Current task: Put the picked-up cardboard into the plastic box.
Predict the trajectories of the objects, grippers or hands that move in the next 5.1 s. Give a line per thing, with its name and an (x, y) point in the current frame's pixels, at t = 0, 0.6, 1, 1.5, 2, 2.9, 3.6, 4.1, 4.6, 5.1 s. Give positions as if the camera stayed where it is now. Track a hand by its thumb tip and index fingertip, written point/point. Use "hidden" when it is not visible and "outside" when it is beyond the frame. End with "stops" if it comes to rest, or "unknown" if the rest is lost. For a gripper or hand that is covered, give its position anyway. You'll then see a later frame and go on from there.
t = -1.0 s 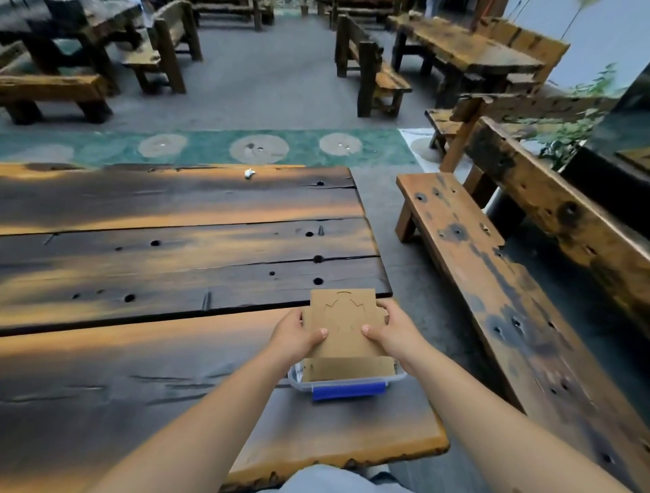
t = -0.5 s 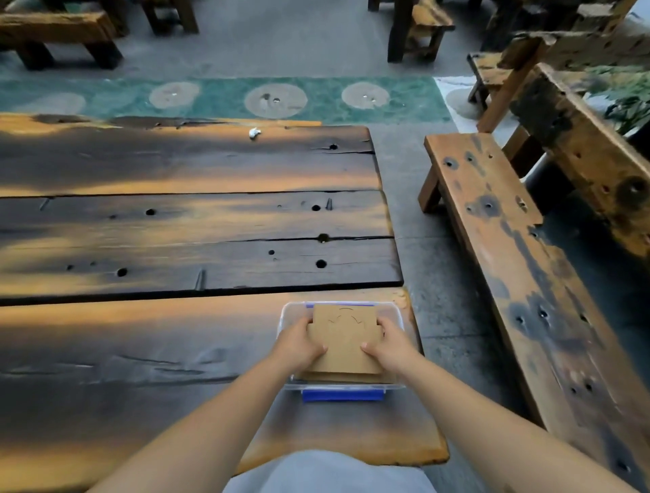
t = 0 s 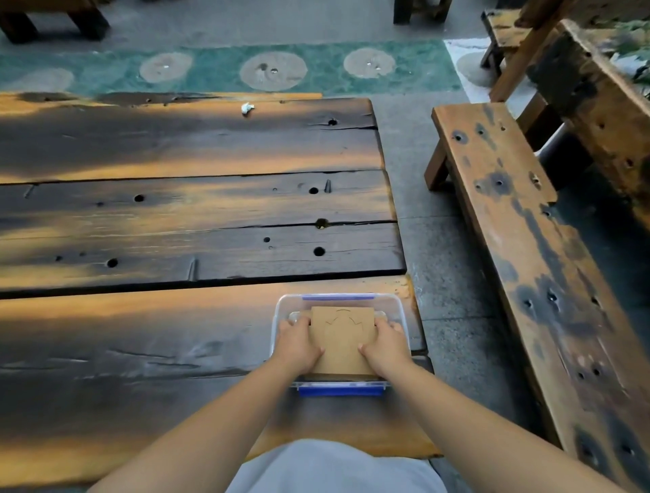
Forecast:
stack of brown cardboard sheets: (341, 343) (334, 344) (335, 346) (336, 350) (336, 355) (337, 360) (339, 356) (337, 356) (330, 363) (334, 365)
left hand: (324, 345)/(310, 320) (317, 352)/(307, 328) (324, 346)/(317, 334) (324, 349)/(312, 328) (325, 351)/(316, 333) (329, 349)/(322, 336) (332, 350)/(323, 343) (329, 343)/(319, 343) (323, 345)/(316, 344) (327, 359)/(320, 352)
right hand: (358, 342)/(369, 323) (351, 346)/(367, 321) (349, 342)/(363, 331) (375, 325)/(368, 330) (373, 329)/(363, 335) (373, 319)/(357, 334) (358, 306)/(358, 326) (369, 314)/(364, 329) (356, 318)/(361, 338) (353, 315)/(358, 340)

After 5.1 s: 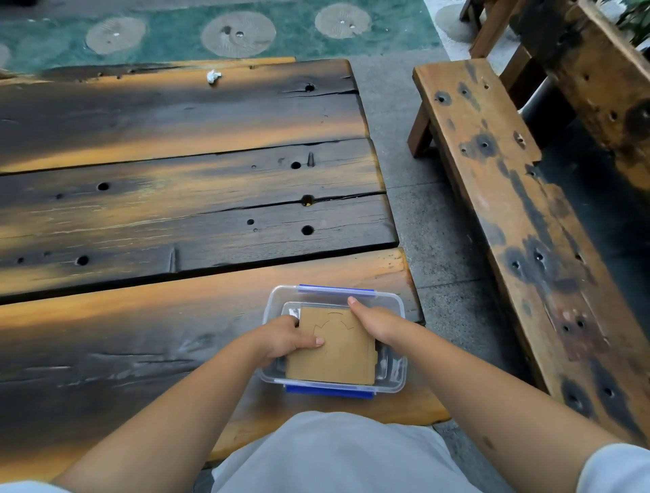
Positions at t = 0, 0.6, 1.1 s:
left hand: (326, 342)/(317, 334) (300, 307)/(314, 324) (313, 325)/(317, 338)
right hand: (349, 294)/(355, 317) (372, 300)/(355, 324) (359, 305)/(348, 330)

